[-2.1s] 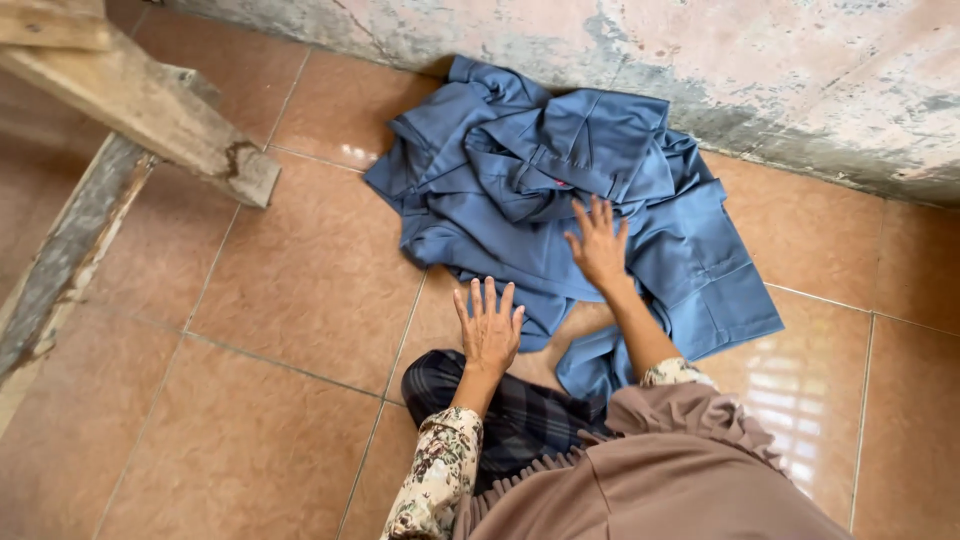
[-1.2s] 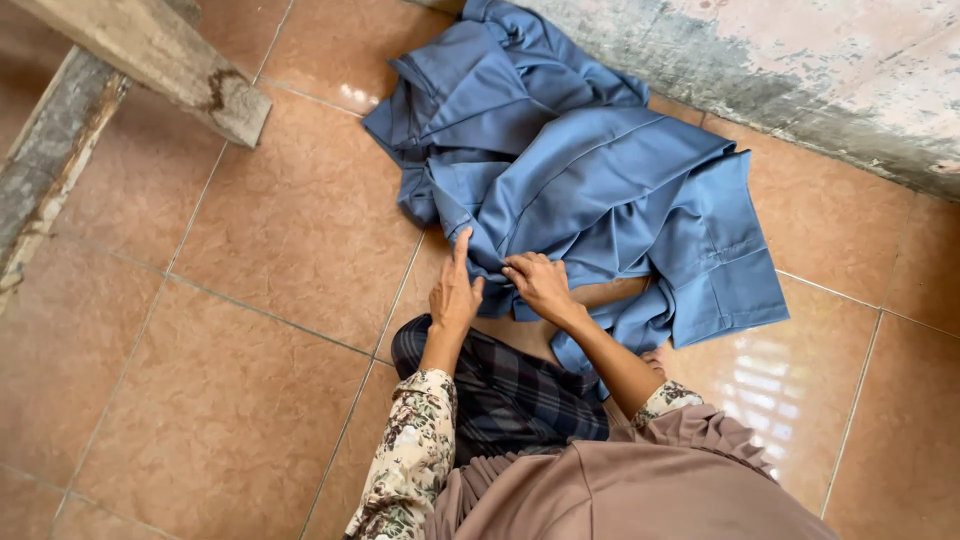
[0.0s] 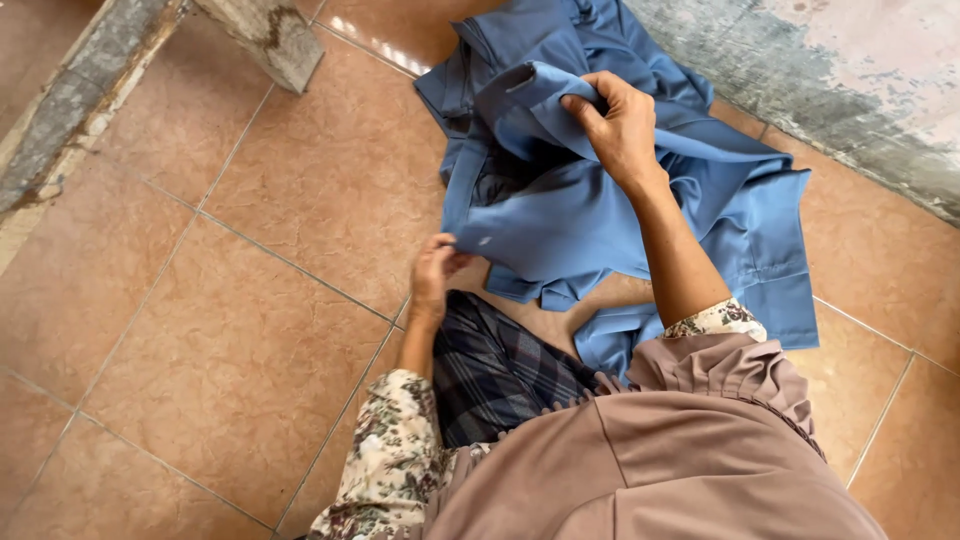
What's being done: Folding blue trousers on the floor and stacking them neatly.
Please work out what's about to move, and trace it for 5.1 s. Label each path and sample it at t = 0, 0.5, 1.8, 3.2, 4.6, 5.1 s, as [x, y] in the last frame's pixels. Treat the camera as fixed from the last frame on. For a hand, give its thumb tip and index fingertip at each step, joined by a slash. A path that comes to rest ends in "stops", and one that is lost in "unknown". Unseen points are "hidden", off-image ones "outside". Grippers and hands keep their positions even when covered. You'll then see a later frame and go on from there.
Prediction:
blue trousers: [600, 202] [582, 199] [531, 223] [308, 395] [201, 498] [198, 515]
left hand: [447, 249]/[454, 241] [442, 234]/[430, 253] [369, 264]/[333, 254] outside outside outside
right hand: [567, 103]/[570, 93] [457, 204]/[458, 195] [422, 310]/[420, 289] [354, 434]/[355, 432] [337, 316]/[340, 324] [315, 485]/[293, 471]

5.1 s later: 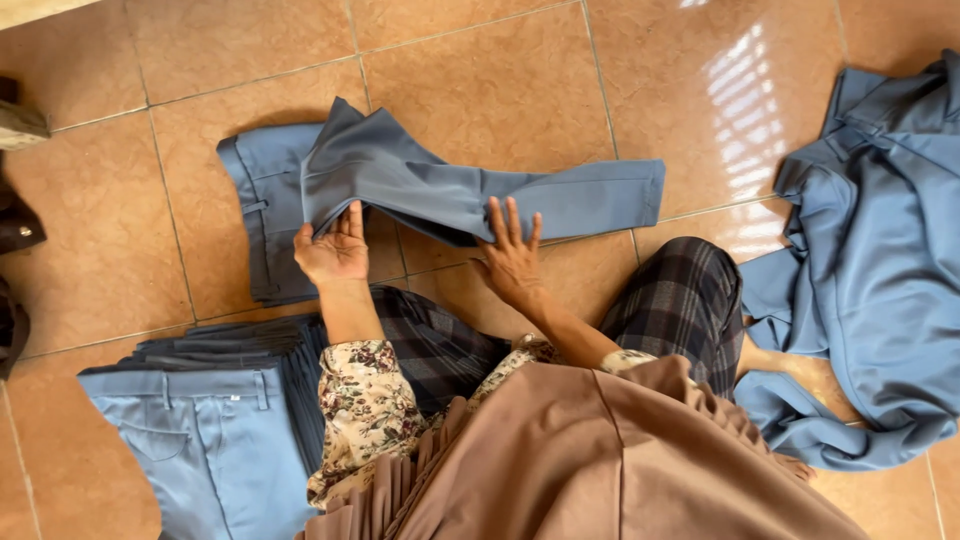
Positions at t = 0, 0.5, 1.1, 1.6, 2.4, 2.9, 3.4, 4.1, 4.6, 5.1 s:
blue trousers: [420, 192] [391, 209] [375, 196] [424, 201] [426, 206] [439, 200] [446, 199] [423, 205] [433, 203] [432, 201]
left hand: [299, 220]/[322, 207] [228, 255]/[248, 231] [156, 205]/[187, 188] [236, 259]/[245, 275] [470, 265]/[448, 233] [494, 265]/[490, 240] [479, 270]/[475, 246] [465, 253]/[437, 228] [440, 269]/[431, 246] [439, 270]/[432, 247]
right hand: [474, 259]/[475, 234] [492, 189]/[496, 188] [547, 170]/[553, 170] [576, 225]/[582, 226] [626, 211]/[635, 195] [641, 186]/[649, 182] [650, 178]/[667, 168] [568, 78]/[563, 67] [641, 180]/[648, 177] [626, 183]/[648, 179]

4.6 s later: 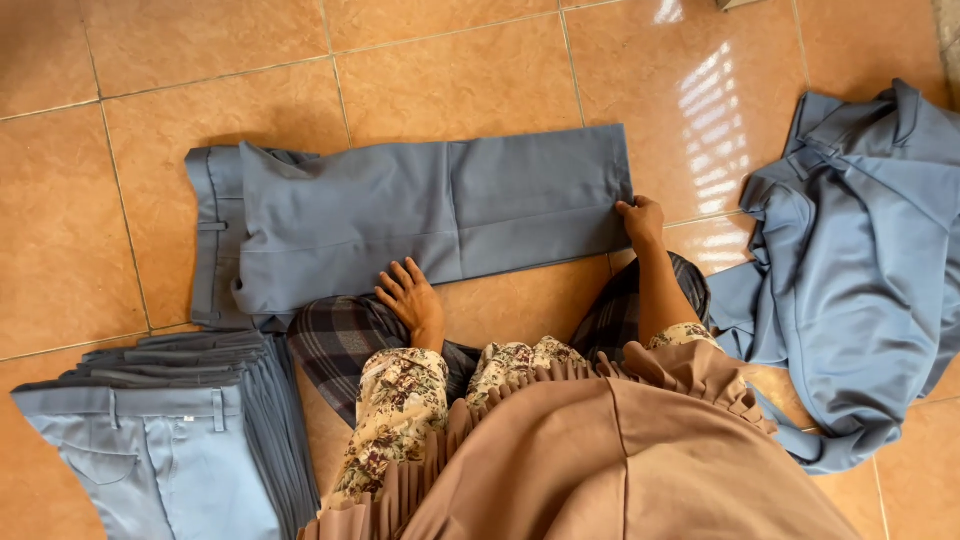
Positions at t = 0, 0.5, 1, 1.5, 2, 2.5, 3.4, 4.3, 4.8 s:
blue trousers: [413, 214] [411, 212] [451, 206] [461, 224] [382, 227] [387, 215] [485, 196] [467, 214] [387, 247]
left hand: [417, 282]/[408, 259] [416, 283]/[410, 259] [474, 278]/[482, 249] [509, 301]/[539, 270] [554, 321]/[567, 310] [432, 274]/[407, 253] [389, 230]/[414, 241] [424, 279]/[387, 274] [361, 263]/[354, 261]
right hand: [619, 203]/[626, 200] [605, 205]/[626, 202] [702, 192]/[733, 176] [763, 146]/[808, 101] [432, 267]/[426, 215] [554, 243]/[565, 232] [459, 241]/[447, 219] [517, 305]/[519, 255] [470, 309]/[460, 279]

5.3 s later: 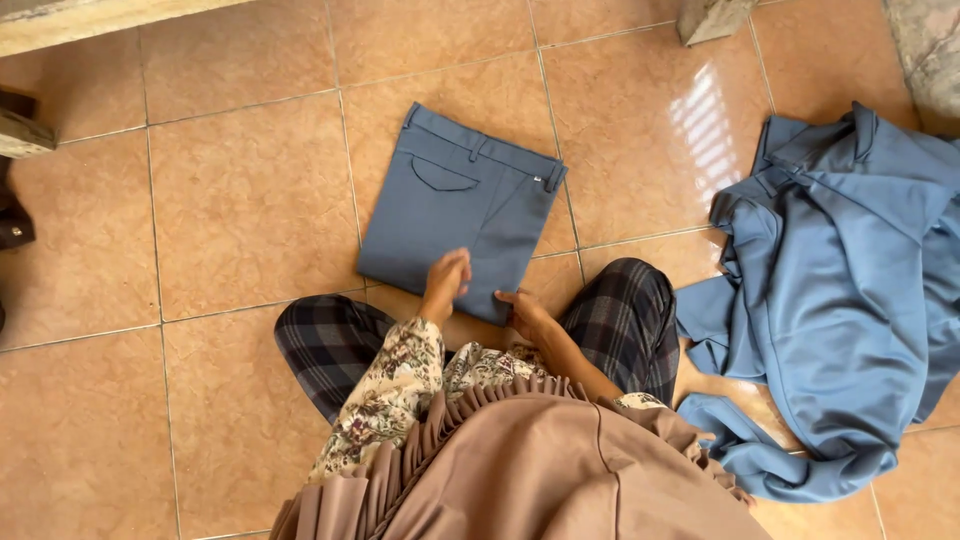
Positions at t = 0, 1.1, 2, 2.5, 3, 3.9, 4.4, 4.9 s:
blue trousers: [462, 210] [465, 238] [200, 498] [241, 478] [203, 489] stops
left hand: [467, 259]/[466, 251] [451, 295]/[444, 298] outside outside [196, 484]/[177, 485] [421, 278]/[414, 268] [575, 263]/[574, 253] [706, 351]/[711, 344]
right hand: [495, 290]/[508, 284] [566, 197]/[575, 206] [235, 403]/[254, 378] [281, 399]/[295, 381] [256, 409]/[232, 388] [475, 277]/[481, 248] [626, 281]/[647, 260] [738, 353]/[761, 343]

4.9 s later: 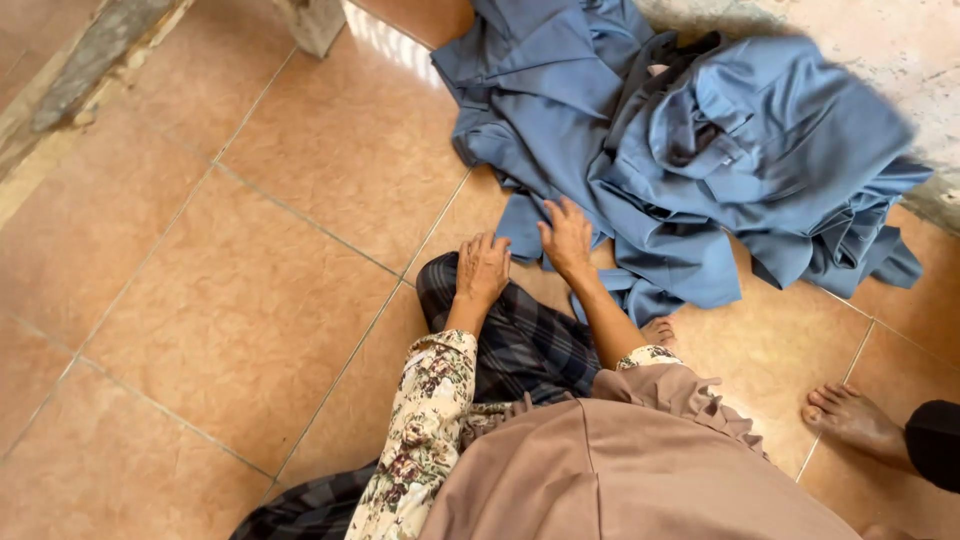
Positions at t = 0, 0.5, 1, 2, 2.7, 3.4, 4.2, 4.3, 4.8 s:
blue trousers: [765, 135] [788, 152] [704, 173] [651, 184] [564, 216] [533, 257] [472, 279] [455, 288] [444, 296]
left hand: [510, 252]/[508, 243] [539, 243]/[540, 238] [539, 227]/[541, 221] [577, 231]/[578, 222] [346, 299]/[357, 293] [364, 309]/[355, 311] [309, 361]/[291, 349] [305, 359]/[287, 348] [303, 336]/[272, 337]
right hand: [539, 226]/[545, 203] [661, 184]/[652, 167] [562, 187]/[546, 173] [690, 238]/[662, 210] [549, 94]/[547, 58] [450, 252]/[447, 241] [356, 306]/[351, 289] [337, 283]/[326, 278] [366, 374]/[351, 353]

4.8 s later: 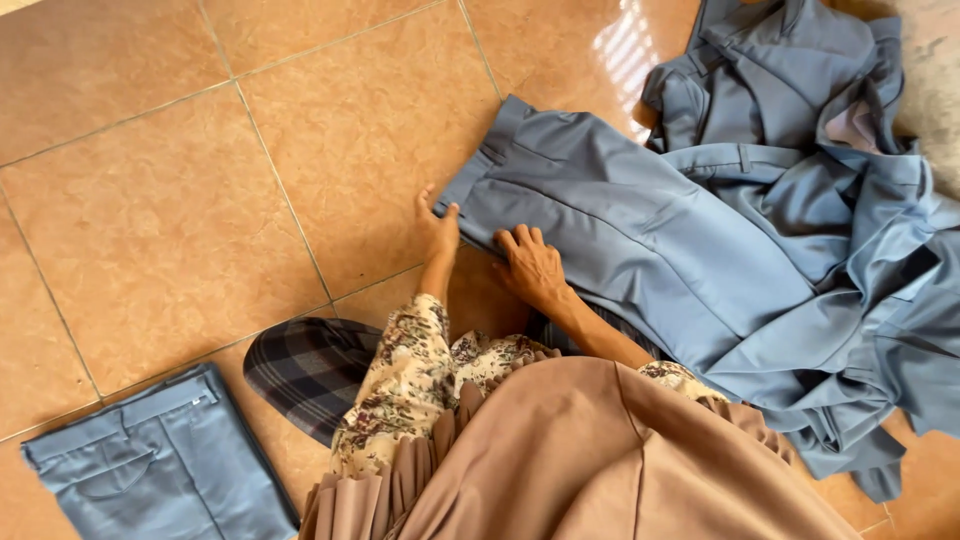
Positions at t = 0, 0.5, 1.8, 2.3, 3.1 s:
blue trousers: [645, 247] [533, 215] [374, 254] [306, 244] [315, 287]
left hand: [457, 200]/[432, 183] [314, 202]/[294, 185] [329, 283]/[334, 295] [170, 278]/[201, 266] [227, 341]/[232, 357]
right hand: [498, 266]/[501, 240] [510, 264]/[492, 240] [424, 301]/[420, 297] [508, 220]/[503, 208] [472, 271]/[490, 254]

